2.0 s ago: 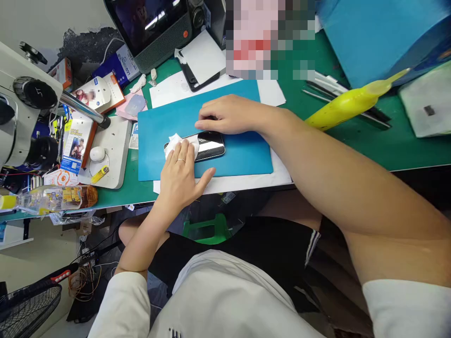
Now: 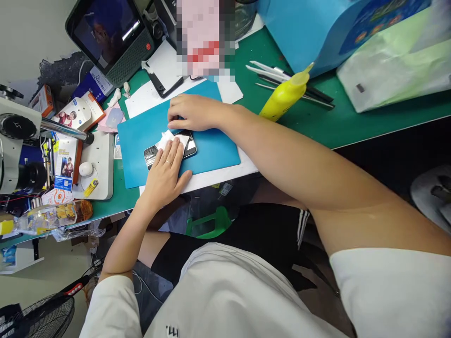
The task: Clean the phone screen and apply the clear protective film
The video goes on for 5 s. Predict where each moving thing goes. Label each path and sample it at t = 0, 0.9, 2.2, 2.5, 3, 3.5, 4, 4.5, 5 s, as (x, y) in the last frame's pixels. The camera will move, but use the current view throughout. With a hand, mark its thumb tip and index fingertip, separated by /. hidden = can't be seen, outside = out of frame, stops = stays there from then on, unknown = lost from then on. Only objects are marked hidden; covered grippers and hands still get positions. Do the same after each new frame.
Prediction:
white cleaning wipe: (171, 142) (168, 139) (161, 142) (178, 139) (182, 136) (148, 151) (153, 169) (156, 146) (161, 148)
left hand: (191, 171)/(185, 143) (183, 165)/(179, 140) (185, 165)/(172, 140) (207, 164)/(189, 137) (222, 157)/(197, 132) (176, 171)/(160, 149) (179, 195)/(163, 170) (185, 167)/(168, 143) (185, 171)/(170, 150)

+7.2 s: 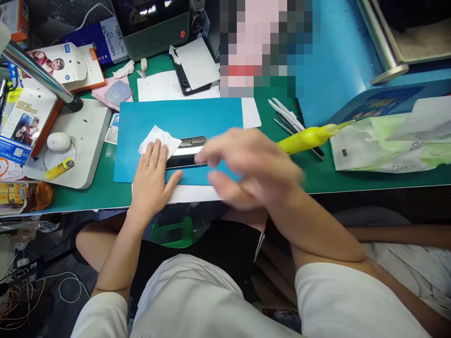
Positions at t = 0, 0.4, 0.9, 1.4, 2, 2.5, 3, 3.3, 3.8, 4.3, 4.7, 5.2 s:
white cleaning wipe: (159, 142) (196, 137) (153, 145) (179, 145) (152, 139) (165, 136) (152, 146) (143, 137) hidden hidden hidden hidden
left hand: (180, 170)/(168, 145) (212, 171)/(204, 145) (168, 172)/(162, 150) (195, 176)/(188, 152) (165, 156)/(162, 144) (164, 166)/(166, 146) (151, 148)/(151, 143) (136, 138)/(147, 135) (157, 171)/(155, 124) (155, 167)/(154, 129) (154, 168)/(153, 136) (154, 167)/(154, 136)
right hand: (215, 165)/(188, 155) (209, 133)/(199, 134) (206, 133)/(196, 136) (207, 131)/(195, 135) (204, 138)/(196, 137) (193, 165)/(193, 132) (192, 165)/(196, 134) (194, 168)/(198, 136) (162, 143)/(155, 147) (153, 139)/(149, 141) (151, 139)/(149, 142) (129, 149)/(146, 140)

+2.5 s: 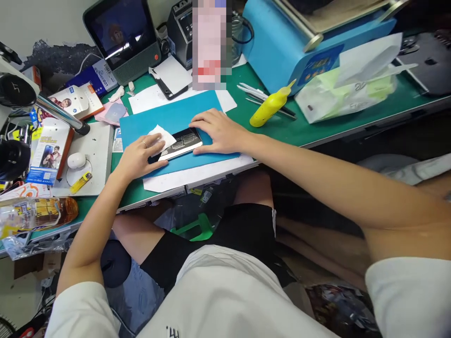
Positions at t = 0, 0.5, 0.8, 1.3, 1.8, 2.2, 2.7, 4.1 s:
white cleaning wipe: (162, 137) (153, 148) (144, 143) hidden hidden hidden hidden hidden
left hand: (167, 161)/(165, 146) (153, 149)/(153, 146) (139, 145)/(147, 141) (163, 167)/(151, 130) (160, 165)/(152, 134) (160, 165)/(153, 140) stops
right hand: (191, 154)/(184, 129) (190, 154)/(187, 130) (192, 156)/(189, 131) (161, 143)/(156, 148) (153, 142)/(150, 146) (152, 142)/(150, 147) (136, 152)/(147, 145) (194, 152)/(186, 129)

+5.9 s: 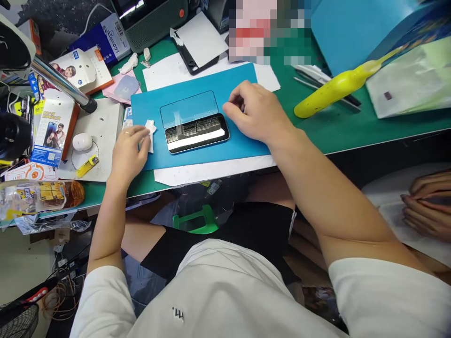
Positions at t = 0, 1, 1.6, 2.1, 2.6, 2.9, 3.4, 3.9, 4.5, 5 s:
white cleaning wipe: (149, 134) (166, 140) (166, 138) (184, 133) (209, 117) (171, 123) (164, 145) (165, 131) (203, 119) (170, 134)
left hand: (150, 137)/(154, 132) (180, 160)/(175, 145) (181, 162)/(176, 142) (210, 172)/(204, 141) (235, 146)/(224, 121) (194, 148)/(185, 126) (183, 169)/(177, 148) (187, 148)/(178, 134) (263, 143)/(229, 115) (201, 156)/(188, 134)
right hand: (219, 104)/(221, 107) (214, 112)/(219, 118) (216, 109)/(213, 117) (223, 101)/(212, 115) (222, 99)/(216, 112) (222, 99)/(213, 110) (223, 104)/(212, 112) (221, 105)/(211, 113) (223, 105)/(215, 110) (221, 104)/(216, 109)

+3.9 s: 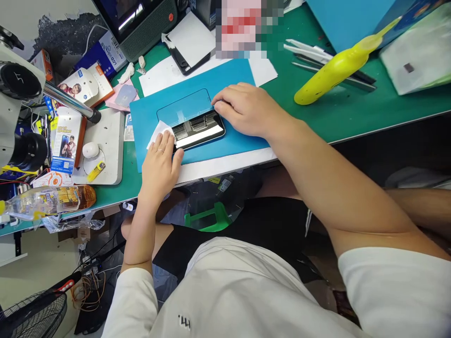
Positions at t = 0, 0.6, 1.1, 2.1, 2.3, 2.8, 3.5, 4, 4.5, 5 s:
white cleaning wipe: (161, 133) (198, 117) (166, 136) (187, 138) (205, 131) (205, 114) (156, 145) (157, 151) (159, 142) (157, 151)
left hand: (183, 148)/(175, 135) (260, 136)/(225, 111) (197, 154)/(185, 134) (229, 164)/(211, 142) (249, 161)/(227, 134) (250, 134)/(227, 113) (188, 161)/(173, 142) (181, 171)/(174, 150) (183, 158)/(170, 134) (175, 172)/(173, 150)

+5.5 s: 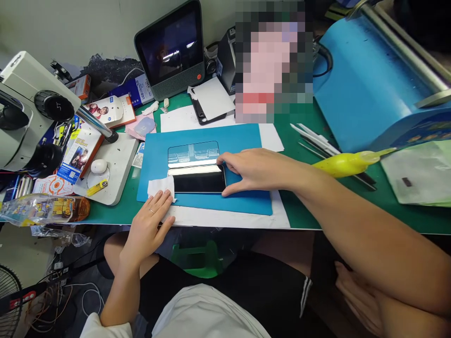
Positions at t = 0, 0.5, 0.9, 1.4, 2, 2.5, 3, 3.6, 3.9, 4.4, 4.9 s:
white cleaning wipe: (161, 188) (197, 187) (215, 183) (206, 186) (169, 184) (180, 162) (213, 162) (175, 178) (168, 176) (170, 169) (175, 169)
left hand: (171, 216)/(177, 195) (214, 226)/(213, 197) (240, 227)/(229, 194) (224, 224)/(216, 189) (175, 205)/(175, 177) (203, 192)/(193, 167) (243, 201)/(227, 169) (199, 208)/(188, 182) (190, 194)/(175, 174) (202, 184)/(182, 168) (228, 183)/(191, 168)
right hand: (217, 193)/(216, 167) (217, 192)/(214, 165) (221, 190)/(214, 167) (219, 193)/(214, 167) (219, 194)/(214, 168) (222, 191)/(216, 167) (221, 188)/(220, 165) (220, 190)/(230, 168) stops

